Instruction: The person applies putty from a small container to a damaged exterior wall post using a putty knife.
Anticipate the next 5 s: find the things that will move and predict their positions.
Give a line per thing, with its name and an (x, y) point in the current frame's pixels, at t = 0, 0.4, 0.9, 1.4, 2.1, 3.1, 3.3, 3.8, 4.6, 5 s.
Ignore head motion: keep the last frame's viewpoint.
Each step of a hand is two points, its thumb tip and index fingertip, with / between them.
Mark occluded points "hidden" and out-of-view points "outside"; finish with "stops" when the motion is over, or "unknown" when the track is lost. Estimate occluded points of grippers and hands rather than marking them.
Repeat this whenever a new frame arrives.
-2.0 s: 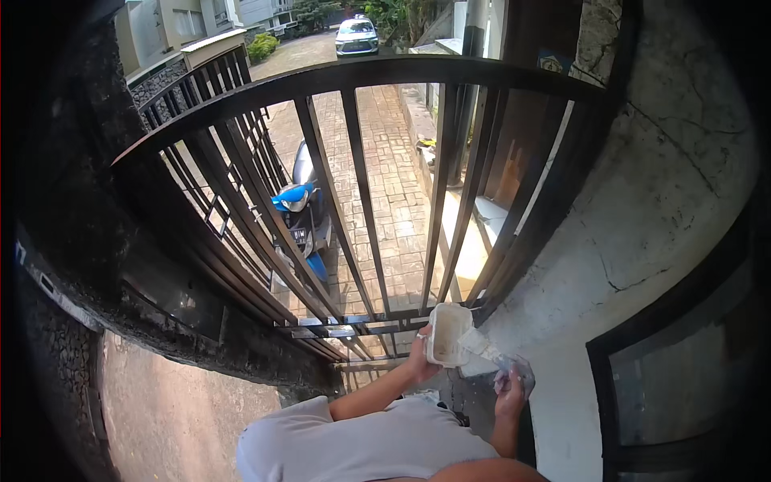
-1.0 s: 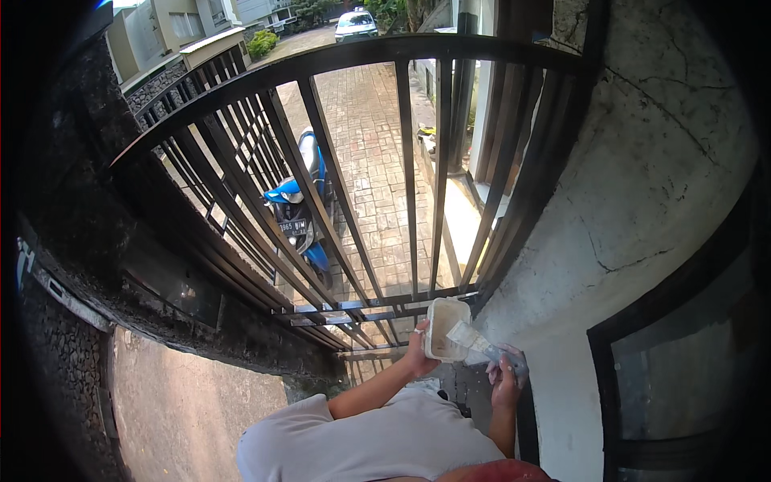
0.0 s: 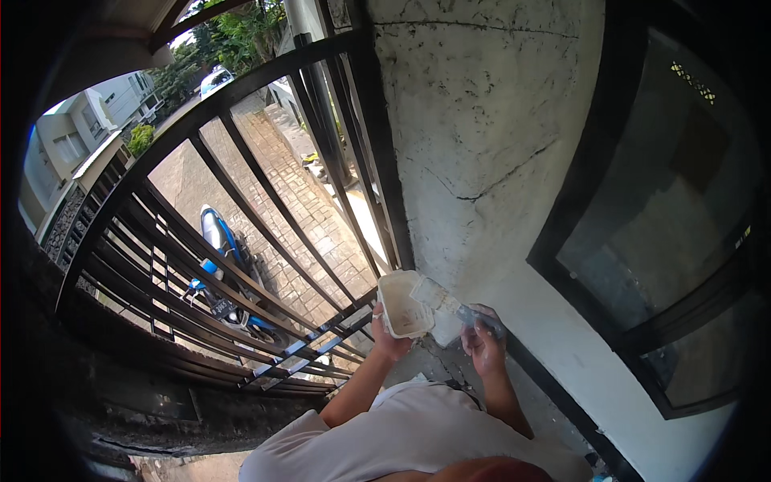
white plastic putty container: (405, 305) (417, 288) (411, 286) (405, 293) (383, 299) (398, 300) (401, 300) (404, 300) (398, 300) (404, 300)
putty knife with dark handle: (458, 310) (485, 302) (467, 290) (603, 21) hidden hidden hidden hidden hidden hidden
left hand: (381, 303)/(407, 294) (393, 286)/(423, 275) (384, 283)/(418, 272) (380, 289)/(413, 280) (359, 293)/(387, 281) (376, 292)/(407, 286) stops
right hand: (478, 323)/(472, 310) (510, 314)/(498, 298) (489, 301)/(480, 285) (633, 69)/(628, 37) unknown

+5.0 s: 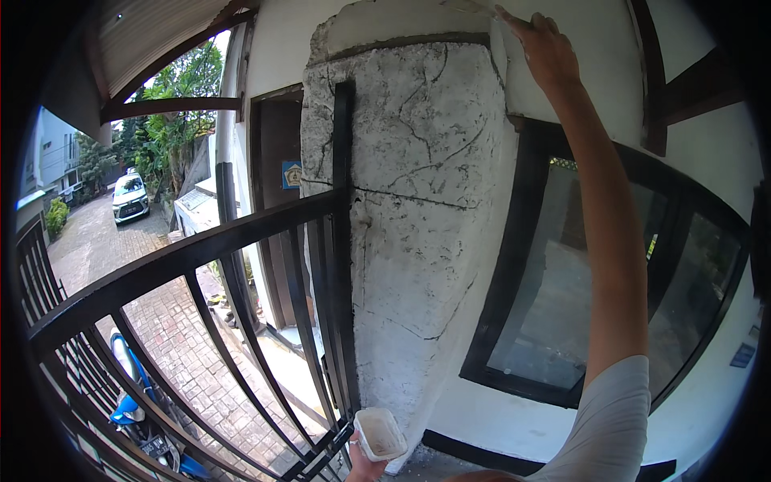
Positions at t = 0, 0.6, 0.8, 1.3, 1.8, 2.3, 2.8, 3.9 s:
white plastic putty container: (381, 434) (379, 434) (382, 434) (389, 437) (394, 437) (396, 440) (405, 442) (367, 440)
putty knife with dark handle: (494, 11) (512, 22) (509, 10) (505, 9) (501, 8) (496, 8) hidden (396, 441)
left hand: (357, 432)/(379, 422) (355, 431)/(379, 421) (357, 432)/(381, 422) (366, 432)/(389, 423) (371, 432)/(397, 423) (372, 437)/(398, 427) (380, 437)/(408, 429) (336, 438)/(359, 424)
right hand: (529, 41)/(510, 12) (546, 42)/(521, 9) (541, 35)/(523, 9) (521, 29)/(494, 2) (525, 31)/(501, 6) (529, 33)/(508, 7) (544, 65)/(537, 40) (415, 463)/(407, 441)

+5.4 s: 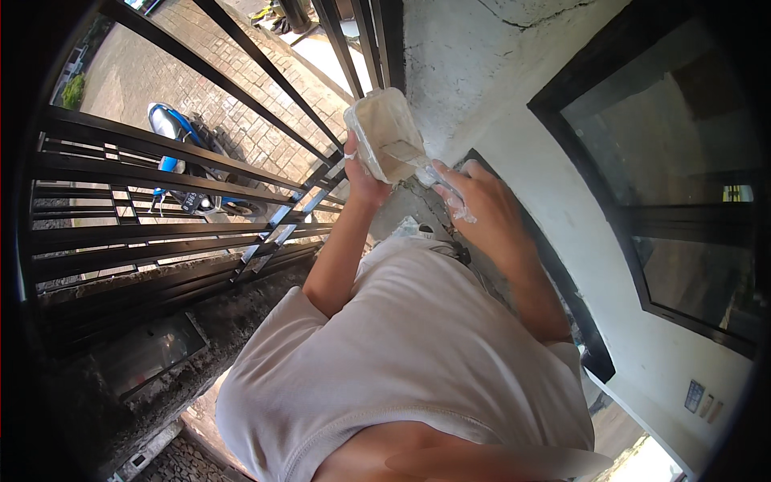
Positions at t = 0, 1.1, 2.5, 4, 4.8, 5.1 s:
white plastic putty container: (384, 135) (401, 147) (407, 156) (418, 150) (412, 150) (417, 153)
putty knife with dark handle: (426, 169) (421, 159) (439, 154) hidden hidden hidden
left hand: (346, 129)/(380, 111) (370, 129)/(402, 123) (378, 136)/(412, 135) (390, 133)/(425, 131) (384, 136)/(419, 131) (392, 137)/(424, 134)
right hand: (451, 193)/(443, 161) (427, 159)/(443, 168) (458, 154)/(456, 157) unknown

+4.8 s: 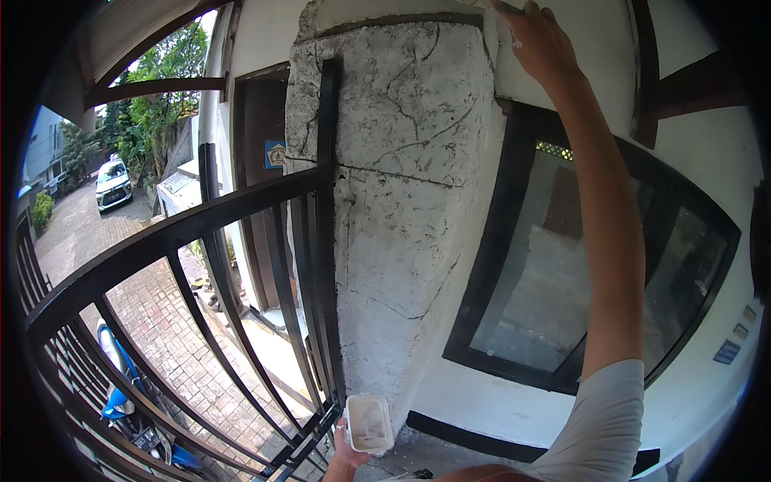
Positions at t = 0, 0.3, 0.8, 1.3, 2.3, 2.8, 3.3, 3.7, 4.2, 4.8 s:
white plastic putty container: (369, 423) (373, 424) (378, 425) (381, 424) (388, 423) (384, 424) (381, 424) (388, 420) (391, 421) (385, 427)
putty knife with dark handle: (495, 5) (506, 20) (498, 27) (489, 25) (499, 8) (488, 19) (503, 4) (474, 7) (487, 0) outside
left hand: (345, 417)/(370, 408) (350, 417)/(373, 409) (355, 417)/(381, 411) (359, 417)/(384, 411) (363, 415)/(395, 409) (361, 416)/(390, 410) (360, 415)/(387, 409) (367, 412)/(394, 408) (367, 414)/(393, 409) (366, 418)/(388, 413)
right hand: (526, 34)/(507, 2) (536, 51)/(509, 17) (531, 63)/(501, 24) (514, 61)/(489, 20) (508, 40)/(505, 14) (495, 55)/(490, 21) (533, 37)/outside (499, 26)/outside (524, 27)/outside (524, 22)/outside

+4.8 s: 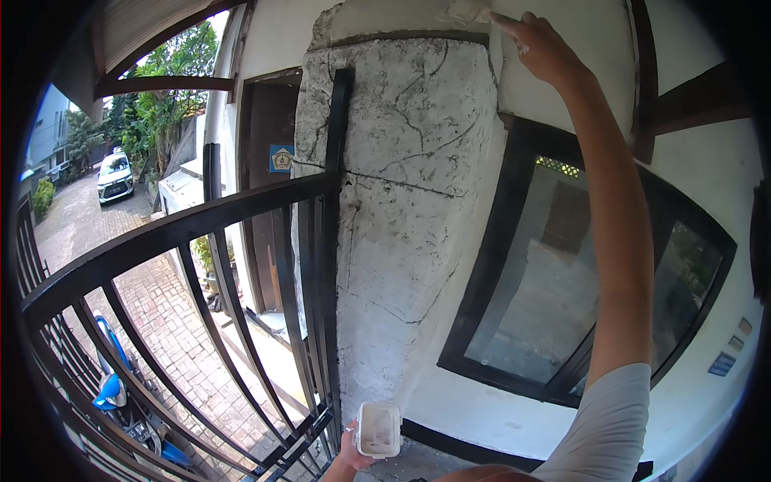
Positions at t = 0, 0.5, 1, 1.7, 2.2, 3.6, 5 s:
white plastic putty container: (379, 429) (388, 432) (379, 426) (381, 424) (380, 424) (371, 422) (360, 421)
putty knife with dark handle: (488, 16) (491, 22) (509, 26) (541, 24) (493, 28) (461, 9) (512, 8)
left hand: (360, 420)/(383, 415) (365, 420)/(392, 417) (356, 416)/(385, 412) (361, 416)/(386, 411) (361, 415)/(385, 411) (348, 413)/(372, 407) (337, 416)/(363, 410)
right hand: (528, 41)/(495, 14) (520, 40)/(497, 19) (528, 30)/(517, 29) (548, 33)/(546, 28) (529, 60)/(501, 32) outside outside/(525, 0)

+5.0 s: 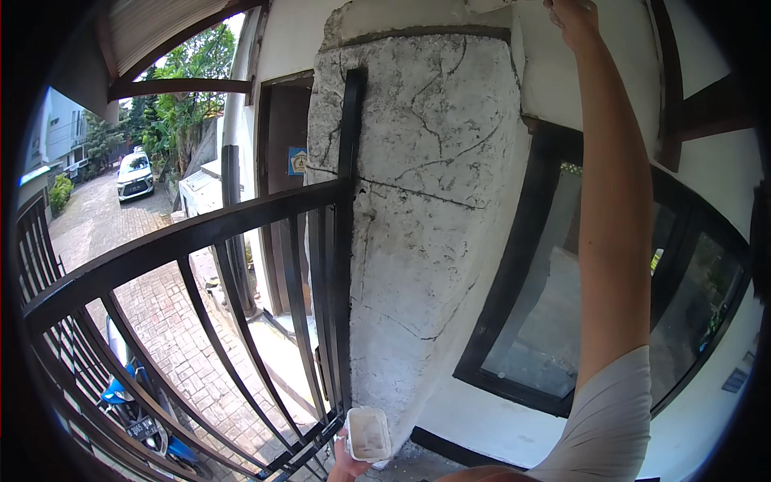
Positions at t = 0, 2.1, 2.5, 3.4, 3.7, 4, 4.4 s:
white plastic putty container: (369, 434) hidden hidden (372, 451) (372, 456) (362, 456) (358, 458)
putty knife with dark handle: (532, 2) (555, 6) hidden hidden (578, 9) (533, 12) (558, 14)
right hand: outside outside/(578, 5) outside outside (587, 5)/(595, 20) (547, 4)/(554, 19) (574, 10)/(576, 21)

